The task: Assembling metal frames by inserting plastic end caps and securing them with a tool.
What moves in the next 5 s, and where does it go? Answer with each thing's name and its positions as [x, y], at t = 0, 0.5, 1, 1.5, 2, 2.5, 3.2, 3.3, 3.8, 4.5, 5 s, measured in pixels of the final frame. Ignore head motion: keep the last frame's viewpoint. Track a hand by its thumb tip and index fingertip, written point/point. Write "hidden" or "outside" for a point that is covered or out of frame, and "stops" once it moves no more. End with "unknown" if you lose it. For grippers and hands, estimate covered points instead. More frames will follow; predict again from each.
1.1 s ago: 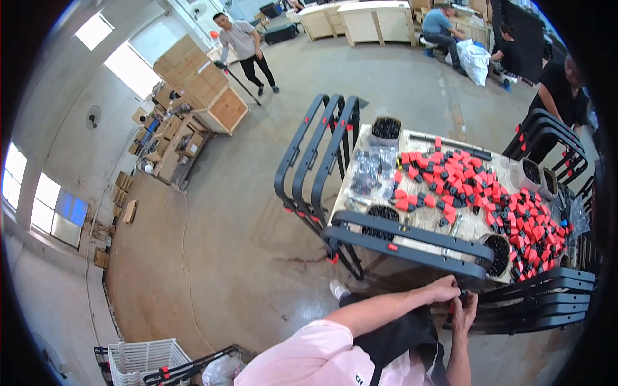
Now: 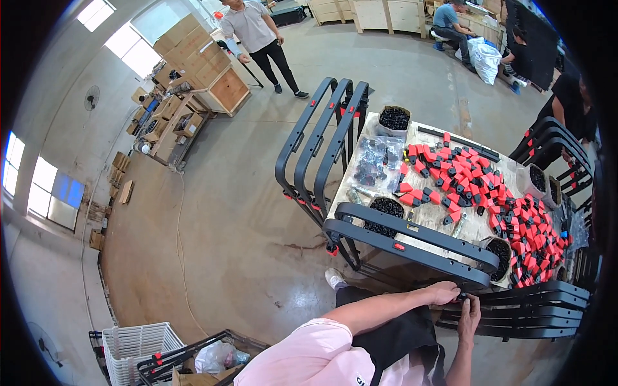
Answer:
black U-shaped metal frame with red clips: [409, 251] [409, 252] [406, 257] [393, 258] [390, 259] [392, 257] [391, 256] [393, 256] [397, 254] [394, 254] [411, 257]
left hand: [460, 289]/[452, 298] [461, 289]/[452, 300] [460, 295]/[453, 302] [451, 294]/[446, 293] [449, 294]/[446, 292] [448, 292]/[445, 289] [449, 294]/[445, 291] [451, 294]/[446, 292] [455, 293]/[448, 293] [436, 305]/[435, 300] [346, 227]/[348, 223]
right hand: [466, 299]/[465, 297] [469, 295]/[465, 299] [468, 298]/[464, 304] [459, 296]/[453, 298] [457, 297]/[454, 298] [457, 295]/[454, 293] [459, 296]/[455, 296] [460, 296]/[457, 296] [462, 294]/[458, 295] stops

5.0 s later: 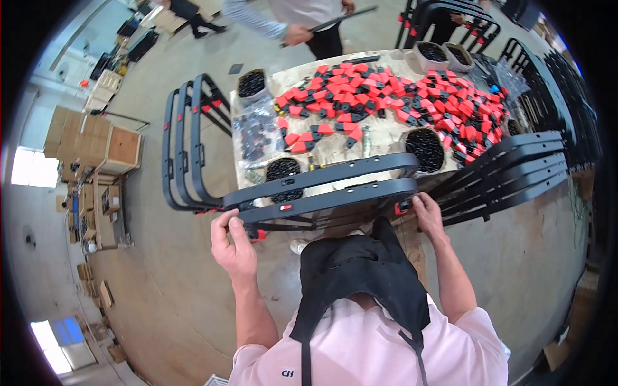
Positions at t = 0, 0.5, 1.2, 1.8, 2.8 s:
black U-shaped metal frame with red clips: [323, 202] [324, 195] [323, 193] [324, 189] [323, 254]
left hand: [233, 219]/[236, 214] [216, 234]/[216, 229] [236, 240]/[228, 235] [264, 219]/[255, 214] [250, 262]/[248, 258]
right hand: [415, 198]/[410, 200] [435, 185]/[429, 186] [438, 184]/[433, 180] [400, 214]/[409, 200] [399, 230]/[402, 220]

